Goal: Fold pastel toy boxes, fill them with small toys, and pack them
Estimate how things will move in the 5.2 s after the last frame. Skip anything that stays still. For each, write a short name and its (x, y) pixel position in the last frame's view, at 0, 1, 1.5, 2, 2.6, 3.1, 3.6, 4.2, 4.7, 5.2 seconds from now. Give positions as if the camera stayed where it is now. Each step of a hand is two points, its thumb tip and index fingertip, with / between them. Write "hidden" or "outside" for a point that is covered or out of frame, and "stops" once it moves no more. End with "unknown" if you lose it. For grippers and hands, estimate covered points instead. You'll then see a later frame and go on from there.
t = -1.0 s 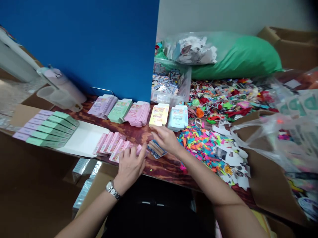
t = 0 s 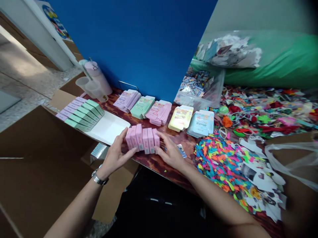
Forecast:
bunch of folded pink boxes: (143, 139) (103, 125) (92, 119) (96, 121) stops
yellow toy box: (180, 118) (180, 118) (180, 118) (180, 118) (182, 121) (186, 142) (186, 150) (182, 151) (170, 146) (167, 144)
left hand: (136, 149)/(129, 129) (111, 140)/(104, 128) (100, 132)/(90, 122) unknown
right hand: (155, 147)/(155, 132) (115, 128)/(113, 112) (98, 120)/(100, 106) (164, 117)/(164, 105) (192, 112)/(187, 109) (196, 149)/(197, 139) (197, 147)/(190, 143) (186, 156)/(186, 142) (179, 148)/(177, 143) (186, 150)/(186, 147)

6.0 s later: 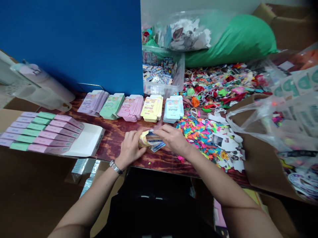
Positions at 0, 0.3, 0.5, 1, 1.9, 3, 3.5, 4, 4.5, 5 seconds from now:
yellow toy box: (144, 139) (145, 138) (138, 132) (150, 136) (166, 142) (179, 138) (180, 139) (179, 138) (181, 139) (179, 133)
blue printed card packet: (154, 138) (149, 136) (139, 132) hidden hidden hidden hidden hidden hidden hidden
left hand: (144, 145)/(142, 129) (146, 144)/(142, 127) (141, 139)/(133, 123) (150, 142)/(145, 126) (164, 148)/(162, 131) (176, 145)/(176, 128) (177, 146)/(176, 128) (176, 146)/(175, 129) (177, 147)/(176, 129) (179, 142)/(174, 127)
right hand: (159, 135)/(151, 132) (154, 143)/(146, 137) (149, 162)/(144, 162) (183, 150)/(180, 148) (214, 116)/(213, 115) (185, 140)/(180, 138) (193, 111)/(194, 109) (199, 109)/(195, 108) (193, 112)/(190, 112) (195, 116)/(191, 108)

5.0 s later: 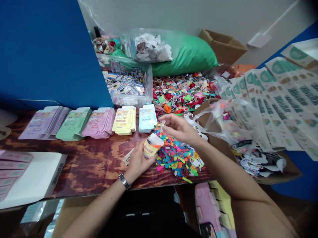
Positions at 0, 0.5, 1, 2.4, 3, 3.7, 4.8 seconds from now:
yellow toy box: (152, 146) (148, 149) (145, 149) (146, 154) (144, 154) (133, 158) (56, 179)
yellow toy box: hidden hidden hidden hidden (122, 122) (122, 122) (125, 146)
left hand: (155, 154)/(148, 139) (151, 155)/(145, 139) (147, 155)/(143, 138) (149, 161)/(145, 147) (147, 161)/(136, 141) (136, 164)/(124, 144) (135, 152)/(109, 135)
right hand: (163, 128)/(159, 121) (151, 146)/(147, 143) (152, 149)/(143, 140) (154, 150)/(150, 140) (149, 153)/(143, 150) (133, 163)/(127, 147) (127, 143)/(120, 138)

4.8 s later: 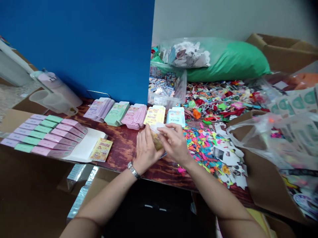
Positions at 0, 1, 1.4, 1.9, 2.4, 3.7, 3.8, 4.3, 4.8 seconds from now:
yellow toy box: (157, 138) (162, 150) (159, 150) (148, 149) (147, 144) (164, 151) (164, 152) (171, 154) (174, 153)
left hand: (165, 145)/(148, 124) (164, 156)/(158, 135) (163, 154)/(155, 133) (158, 158)/(146, 133) (152, 153)/(143, 136) (168, 158)/(163, 142) (168, 158)/(163, 142) (172, 160)/(170, 144) (174, 158)/(174, 142)
right hand: (162, 134)/(157, 128) (167, 148)/(163, 145) (164, 155)/(159, 143) (158, 150)/(156, 141) (166, 154)/(165, 151) (222, 151)/(223, 144) (224, 148)/(225, 140) (200, 145)/(200, 146) (182, 150)/(182, 150)

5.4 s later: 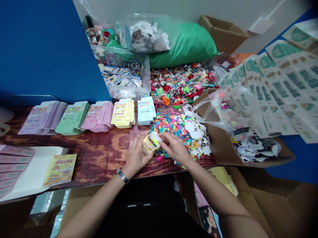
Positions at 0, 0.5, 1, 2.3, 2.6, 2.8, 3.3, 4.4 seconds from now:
yellow toy box: (151, 143) (147, 148) (147, 147) (145, 142) (145, 143) (145, 143) (145, 143) (138, 141)
left hand: (152, 150)/(146, 135) (148, 154)/(146, 138) (147, 152)/(144, 136) (144, 150)/(140, 134) (144, 150)/(140, 135) (144, 150)/(140, 135) (145, 150)/(140, 135) (147, 146)/(138, 133)
right hand: (160, 141)/(158, 136) (153, 150)/(150, 148) (155, 147)/(152, 147) (165, 108)/(162, 107) (166, 107)/(163, 107) (170, 100)/(167, 99) (163, 100)/(162, 98) unknown

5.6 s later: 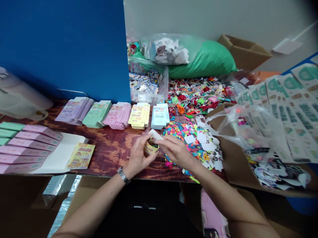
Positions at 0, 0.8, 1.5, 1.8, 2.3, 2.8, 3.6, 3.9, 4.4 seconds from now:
yellow toy box: (152, 144) (152, 148) (117, 150) (94, 151) (89, 157) stops
yellow toy box: hidden (138, 116) (138, 116) (138, 116) (137, 117) (158, 139) (154, 144) (151, 146) (147, 146)
left hand: (155, 151)/(150, 134) (154, 153)/(147, 134) (121, 156)/(110, 138) (99, 155)/(87, 141) (130, 146)/(126, 128) (157, 151)/(150, 130) (153, 152)/(152, 138) (152, 153)/(146, 133) (150, 152)/(142, 133)
right hand: (162, 147)/(155, 141) (159, 146)/(154, 144) (147, 133)/(143, 124) (138, 118)/(138, 104) (143, 109)/(141, 102) (161, 141)/(163, 137) (162, 146)/(158, 137) (156, 144)/(153, 141) (153, 153)/(151, 138)

